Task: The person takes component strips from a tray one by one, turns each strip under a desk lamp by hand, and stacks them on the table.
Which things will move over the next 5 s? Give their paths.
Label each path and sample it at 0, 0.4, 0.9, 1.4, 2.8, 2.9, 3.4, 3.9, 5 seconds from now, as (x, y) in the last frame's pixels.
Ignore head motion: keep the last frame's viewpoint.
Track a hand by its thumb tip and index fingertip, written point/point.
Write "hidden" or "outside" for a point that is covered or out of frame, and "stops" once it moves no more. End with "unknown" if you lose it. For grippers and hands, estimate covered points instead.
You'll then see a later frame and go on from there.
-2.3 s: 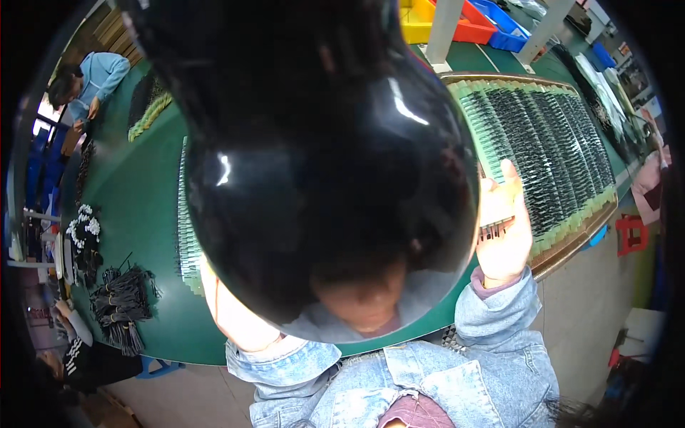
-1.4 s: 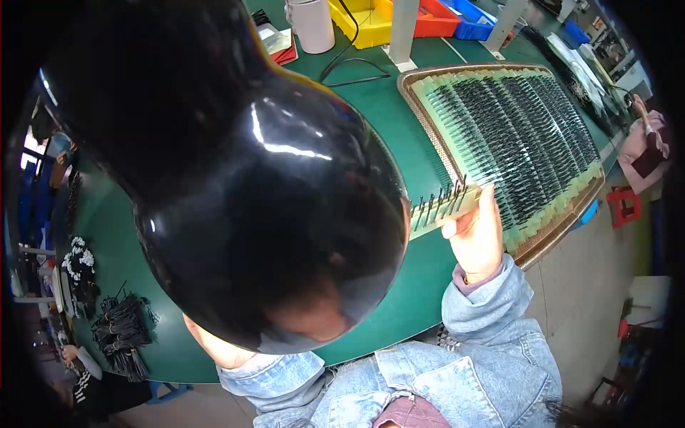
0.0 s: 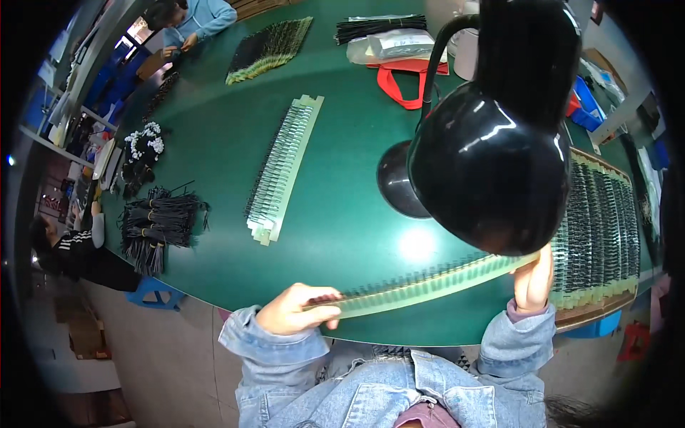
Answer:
green component strip with black leads: (426, 289) (293, 168) (292, 151) (302, 159) stops
green component strip with black leads: hidden hidden (551, 229) (553, 230) (435, 245) (422, 245) (317, 237) (513, 250) (537, 236)
left hand: (341, 311)/(345, 308) (264, 223)/(273, 226) (274, 200)/(265, 192) (324, 223)/(318, 207) (301, 225)/(331, 218) (281, 232)/(312, 215) (279, 226)/(301, 225) (302, 219)/(311, 217) (296, 223)/(297, 209)
right hand: (550, 236)/(525, 240) (507, 254)/(496, 248) (541, 315)/(559, 306) (537, 309)/(557, 296) (560, 251)/(544, 246) (554, 232)/(537, 236) (530, 235)/(520, 230) (522, 257)/(512, 262) (545, 245)/(530, 247)

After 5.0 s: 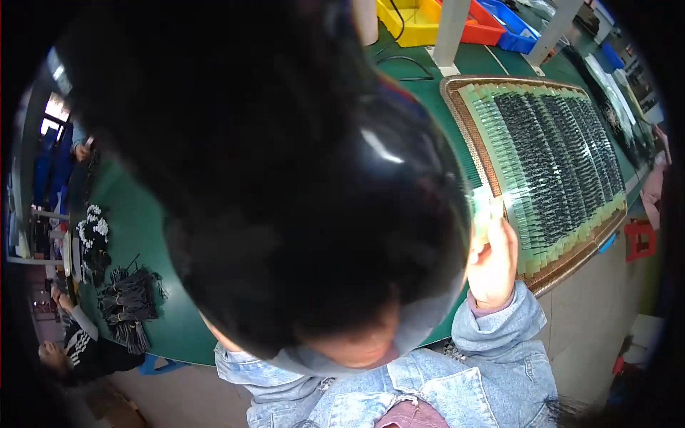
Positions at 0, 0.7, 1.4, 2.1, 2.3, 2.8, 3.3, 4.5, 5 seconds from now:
green component strip with black leads: (482, 214) (245, 312) (497, 198) (267, 284) (273, 282) (241, 282) (492, 237) (485, 230) (487, 231)
left hand: (211, 286)/(210, 269) (253, 287)/(267, 302) (258, 271)/(270, 289) (257, 272)/(255, 247) (265, 277)/(251, 234) (251, 283)/(246, 226) (218, 267)/(215, 232) (217, 262)/(232, 265) (222, 266)/(234, 258)
right hand: (497, 219)/(477, 225) (515, 198)/(500, 180) (508, 201)/(504, 180) (528, 189)/(510, 174) (533, 191)/(512, 162) (533, 191)/(511, 161) (538, 220)/(492, 170) (524, 206)/(485, 189) (518, 203)/(488, 189)

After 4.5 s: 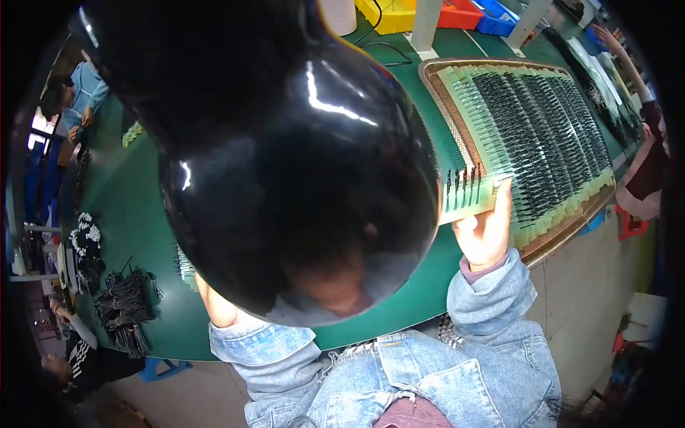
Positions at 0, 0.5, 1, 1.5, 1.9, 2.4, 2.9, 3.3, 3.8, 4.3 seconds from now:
green component strip with black leads: (467, 198) (472, 196) (480, 193) (274, 253) (374, 267) (187, 213) (188, 188) (186, 224) stops
left hand: (208, 252)/(223, 254) (214, 255)/(225, 246) (216, 257)/(229, 245) (238, 259)/(239, 247) (305, 320)/(308, 312) (192, 270)/(202, 274) (199, 243)/(191, 246) (194, 244)/(175, 237) (290, 242)/(276, 222) (303, 246)/(293, 228)
right hand: (508, 179)/(468, 165) (502, 177)/(471, 164) (489, 174)/(467, 162) (497, 166)/(480, 153) (488, 169)/(456, 167) (478, 167)/(440, 174) (442, 216)/(432, 206) (522, 250)/(539, 232) (510, 244)/(529, 226) (516, 237)/(521, 224)

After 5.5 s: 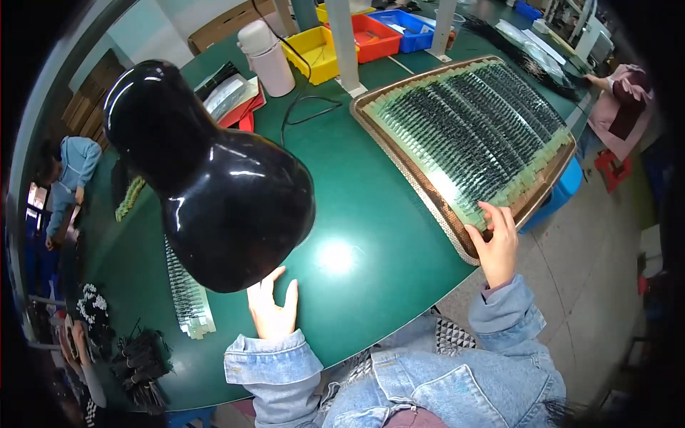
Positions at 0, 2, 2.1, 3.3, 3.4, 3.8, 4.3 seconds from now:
green component strip with black leads: (422, 167) (198, 315) (198, 314) (209, 311) (217, 313) (261, 306) (272, 291)
left hand: (291, 286)/(281, 272) (182, 314)/(193, 311) (183, 313)/(191, 306) (198, 328)/(199, 319) (198, 321)/(203, 313) (208, 312)/(224, 314) (211, 301)/(234, 293)
right hand: (474, 227)/(485, 208) (375, 232)/(375, 226) (374, 236)/(378, 230) (416, 202)/(404, 199) (421, 194)/(408, 187) (435, 188)/(421, 170) (442, 161)/(427, 165)

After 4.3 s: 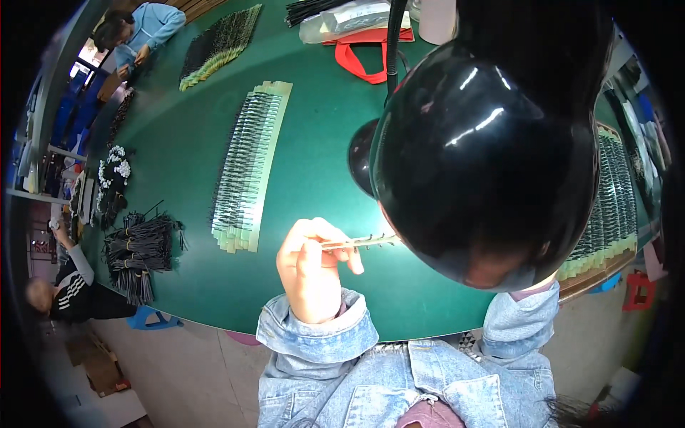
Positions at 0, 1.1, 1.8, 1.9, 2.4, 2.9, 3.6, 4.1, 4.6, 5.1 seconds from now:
green component strip with black leads: (364, 242) (325, 240) (538, 229) (540, 221) (542, 221) (323, 239) (330, 237) (256, 158) (264, 177) (261, 196)
left hand: (303, 230)/(331, 230) (312, 238)/(302, 200) (271, 214)/(271, 197) (273, 217)/(275, 205) (255, 221)/(271, 232) (304, 235)/(305, 237) (262, 284)/(267, 279) (236, 216)/(237, 218) (246, 217)/(235, 208) (331, 225)/(328, 212)
right hand: (566, 205)/(553, 200) (575, 213)/(564, 185) (563, 227)/(542, 201) (564, 227)/(544, 211) (559, 224)/(540, 201) (557, 210)/(548, 191) (537, 207)/(518, 200) (526, 255)/(529, 243) (547, 276)/(565, 269) (548, 271)/(557, 267)

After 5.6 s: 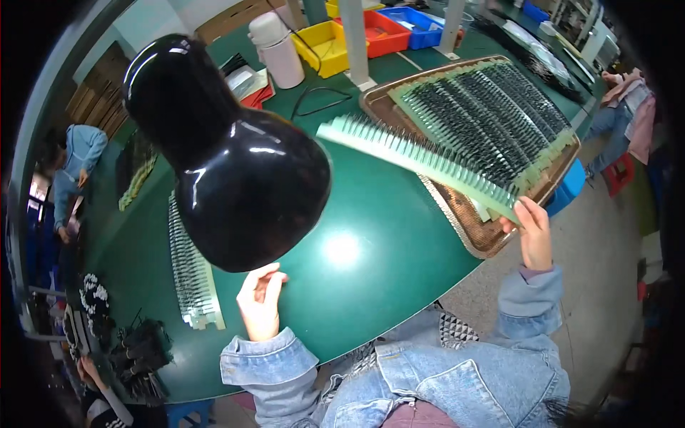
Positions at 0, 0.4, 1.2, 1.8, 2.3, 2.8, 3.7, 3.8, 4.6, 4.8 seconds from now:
green component strip with black leads: (423, 162) (324, 261) (186, 301) (395, 211) (410, 210) (214, 300) (260, 283) (269, 285) (278, 284) (277, 283)
left hand: (274, 275)/(274, 265) (204, 291)/(227, 273) (190, 296)/(202, 280) (189, 300)/(203, 286) (187, 302)/(202, 284) (198, 302)/(202, 281) (236, 275)/(256, 273) (242, 273)/(262, 271) (240, 277)/(248, 270) (241, 276)/(238, 262)
right hand: (517, 202)/(505, 205) (429, 221)/(425, 228) (391, 202)/(378, 200) (390, 218)/(377, 208) (393, 218)/(383, 210) (410, 190)/(400, 184) (437, 181)/(440, 153) (438, 178)/(440, 153) (464, 154)/(445, 148) (464, 157)/(446, 149)

